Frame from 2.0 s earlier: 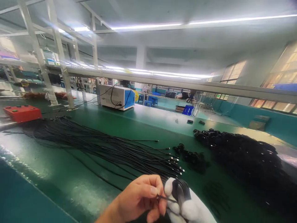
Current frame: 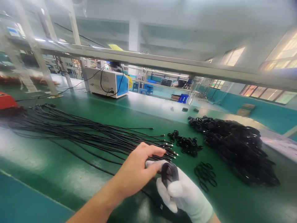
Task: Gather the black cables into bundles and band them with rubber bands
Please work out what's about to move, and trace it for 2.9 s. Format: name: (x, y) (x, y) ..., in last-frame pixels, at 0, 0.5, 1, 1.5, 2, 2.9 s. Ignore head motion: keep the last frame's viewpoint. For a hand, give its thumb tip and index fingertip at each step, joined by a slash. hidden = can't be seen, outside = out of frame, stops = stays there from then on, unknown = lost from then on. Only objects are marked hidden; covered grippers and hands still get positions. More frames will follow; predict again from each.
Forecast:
black cable: (170, 177) (161, 171) (157, 167) (159, 166) (157, 169) (158, 169)
left hand: (159, 165)/(167, 154) (159, 160)/(164, 158) (154, 159)/(161, 153) (154, 152)/(153, 158) (158, 167)/(154, 168) (151, 160)/(157, 153)
right hand: (168, 188)/(154, 171) (166, 165)/(150, 171) (162, 158)/(151, 163) (158, 169)/(153, 158) (156, 176)/(150, 165) (162, 169)/(150, 164)

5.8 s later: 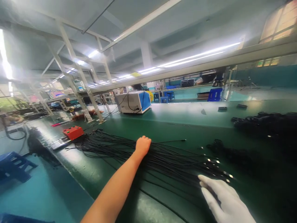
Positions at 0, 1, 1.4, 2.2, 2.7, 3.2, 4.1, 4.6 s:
black cable: hidden hidden hidden (228, 200) (249, 198) (247, 221) (238, 209) outside
left hand: (152, 141)/(151, 138) (184, 164)/(186, 163) (216, 197)/(218, 196) (217, 179)/(227, 190) (189, 174)/(190, 180) (224, 220)/(225, 222) (196, 174)/(196, 185) (219, 211)/(211, 209)

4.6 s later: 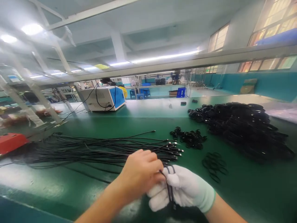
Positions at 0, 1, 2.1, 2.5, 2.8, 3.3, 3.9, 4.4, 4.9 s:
black cable: (170, 189) (167, 194) (164, 203) (162, 186) (170, 172) (165, 175) (164, 195) (163, 193) (164, 184)
left hand: (165, 178)/(161, 179) (162, 177)/(159, 173) (155, 187)/(154, 187) (152, 174)/(159, 176) (148, 178)/(152, 181) (158, 182)/(156, 187) (158, 178)/(153, 181) (156, 174)/(158, 176) (159, 181)/(161, 174)
right hand: (169, 178)/(157, 180) (169, 189)/(165, 189) (161, 199)/(154, 199) (161, 178)/(156, 176) (169, 155)/(162, 150) (161, 165)/(156, 160) (158, 187)/(149, 193) (161, 182)/(151, 190) (162, 187)/(153, 197)

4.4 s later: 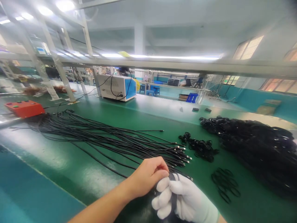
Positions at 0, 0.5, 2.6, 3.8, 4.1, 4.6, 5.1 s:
black cable: (174, 196) (175, 187) (174, 187) (172, 184) (174, 177) (173, 179) (171, 181)
left hand: (166, 174)/(167, 177) (168, 182)/(171, 175) (166, 175)/(177, 177) (165, 173)/(173, 175) (166, 180)/(173, 174) (163, 168)/(168, 166) (162, 171)/(166, 172)
right hand: (173, 184)/(160, 190) (175, 191)/(164, 198) (174, 197)/(159, 168) (166, 188)/(159, 188) (169, 171)/(163, 172) (169, 176)/(161, 173) (165, 184)/(161, 181)

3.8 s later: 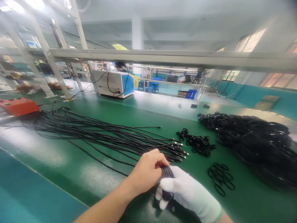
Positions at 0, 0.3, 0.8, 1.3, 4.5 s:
black cable: (168, 180) (170, 173) (169, 175) (167, 176) (207, 150)
left hand: (161, 169)/(169, 171) (162, 176)/(168, 170) (159, 164)/(164, 162) (158, 167)/(162, 168) (192, 148)/(188, 152)
right hand: (161, 184)/(154, 184) (164, 167)/(158, 168) (165, 172)/(157, 169) (160, 180)/(156, 176) (201, 145)/(196, 140)

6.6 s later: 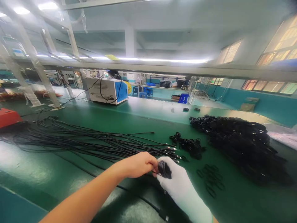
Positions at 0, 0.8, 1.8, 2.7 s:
black cable: (164, 170) (172, 174) (160, 171) (158, 173)
left hand: (150, 170)/(159, 178) (159, 162)/(162, 153) (162, 172)/(159, 173) (151, 165)/(160, 163)
right hand: (159, 178)/(156, 168) (172, 187)/(158, 164) (156, 182)/(155, 166) (156, 182)/(150, 165)

